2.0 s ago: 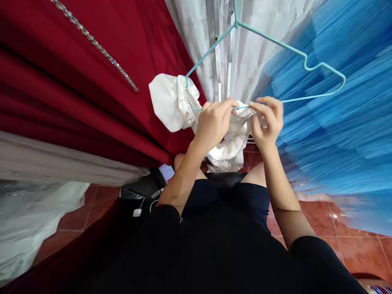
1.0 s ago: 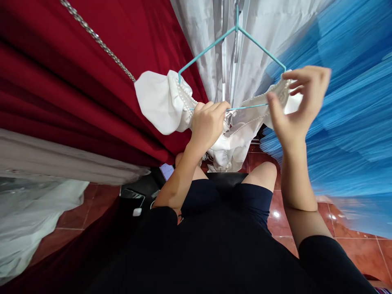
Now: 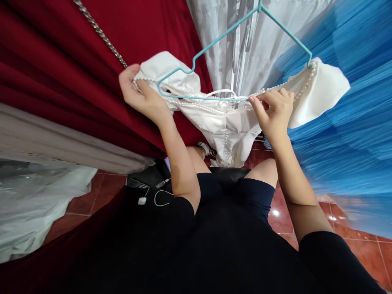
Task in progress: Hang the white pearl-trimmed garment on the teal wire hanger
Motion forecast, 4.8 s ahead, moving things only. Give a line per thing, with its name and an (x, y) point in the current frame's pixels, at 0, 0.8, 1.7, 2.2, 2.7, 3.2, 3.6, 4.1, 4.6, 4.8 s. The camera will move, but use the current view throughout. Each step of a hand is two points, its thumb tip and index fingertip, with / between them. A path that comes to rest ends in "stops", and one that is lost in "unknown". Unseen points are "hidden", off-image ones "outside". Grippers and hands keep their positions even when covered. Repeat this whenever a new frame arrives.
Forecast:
white pearl-trimmed garment: (228, 123) (239, 129) (242, 129) (247, 136) (230, 136) (216, 135) (228, 140) (237, 138) (241, 128) (239, 127)
teal wire hanger: (248, 59) (234, 61) (233, 62) (251, 62) (252, 60) (252, 62) (258, 62) (259, 61) (256, 61) (254, 60)
left hand: (138, 83)/(138, 70) (225, 105)/(234, 102) (222, 107)/(229, 106) (236, 106)/(243, 104) (201, 120)/(201, 114) (148, 66)/(146, 56) (233, 94)/(238, 85) (238, 103)/(249, 103) (234, 106)/(245, 106) (231, 104)/(241, 104)
right hand: (250, 100)/(253, 105) (272, 104)/(286, 80) (314, 80)/(303, 77) (280, 121)/(277, 107) (259, 110)/(252, 102) (261, 111)/(254, 106) (261, 110)/(254, 105) (310, 115)/(319, 99) (345, 68)/(343, 53) (330, 83)/(327, 73)

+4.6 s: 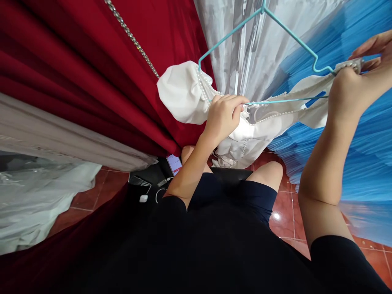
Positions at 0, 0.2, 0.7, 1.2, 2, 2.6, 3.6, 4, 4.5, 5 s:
white pearl-trimmed garment: (245, 129) (243, 128) (246, 132) (248, 131) (236, 135) (233, 122) (245, 128) (251, 130) (250, 135) (232, 146)
teal wire hanger: (262, 61) (260, 60) (263, 61) (265, 59) (253, 61) (259, 58) (243, 62) (250, 61) (258, 63) (247, 65)
left hand: (238, 106)/(250, 106) (235, 104)/(246, 105) (243, 106)/(255, 105) (241, 106)/(253, 106) (239, 107)/(247, 99) (158, 67)/(163, 49) (229, 111)/(242, 104) (230, 110)/(244, 102) (238, 110)/(251, 103) (198, 127)/(191, 120)
right hand: (355, 69)/(353, 53) (338, 84)/(336, 74) (353, 63)/(352, 57) unknown

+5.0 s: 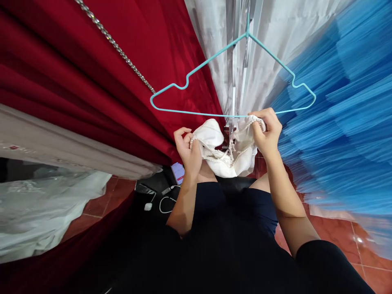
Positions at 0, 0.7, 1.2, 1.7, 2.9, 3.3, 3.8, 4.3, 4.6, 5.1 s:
white pearl-trimmed garment: (228, 155) (222, 150) (233, 153) (243, 144) (241, 143) (237, 146) (238, 148) (235, 141) (230, 135) (233, 135)
teal wire hanger: (239, 80) (254, 79) (255, 78) (257, 78) (245, 79) (243, 77) (246, 78) (248, 77) (246, 78) (241, 79)
left hand: (196, 138)/(189, 132) (184, 77)/(178, 59) (235, 119)/(243, 116) (236, 116)/(247, 117) (229, 118)/(240, 119) (228, 117)/(239, 118) (232, 122)/(242, 118) (182, 86)/(193, 73) (158, 95)/(160, 89) (211, 105)/(209, 83)
right hand: (253, 118)/(248, 118) (266, 123)/(260, 122) (265, 119)/(258, 119) (304, 120)/(321, 106) (317, 76)/(321, 76) (253, 111)/(254, 108) (246, 117)/(245, 113) (247, 115)/(251, 114) (248, 113)/(254, 113) (242, 115)/(247, 115)

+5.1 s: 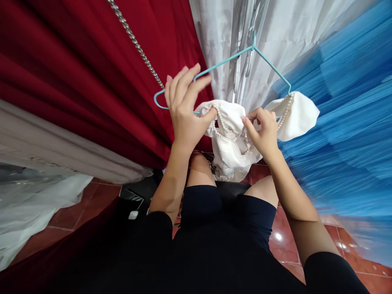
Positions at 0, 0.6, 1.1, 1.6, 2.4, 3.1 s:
white pearl-trimmed garment: (234, 137) (238, 135) (245, 139) (231, 147) (228, 152) (242, 142)
teal wire hanger: (244, 86) (250, 81) (261, 81) (257, 86) stops
left hand: (215, 108)/(216, 87) (203, 91)/(211, 74) (209, 93)/(216, 81) (191, 110)/(195, 97) (201, 87)/(194, 80) (208, 90)/(208, 80)
right hand: (243, 119)/(247, 120) (302, 92)/(298, 84) (340, 117)/(342, 115) (269, 118)/(262, 114) (268, 124)/(262, 119) (346, 113)/(373, 98)

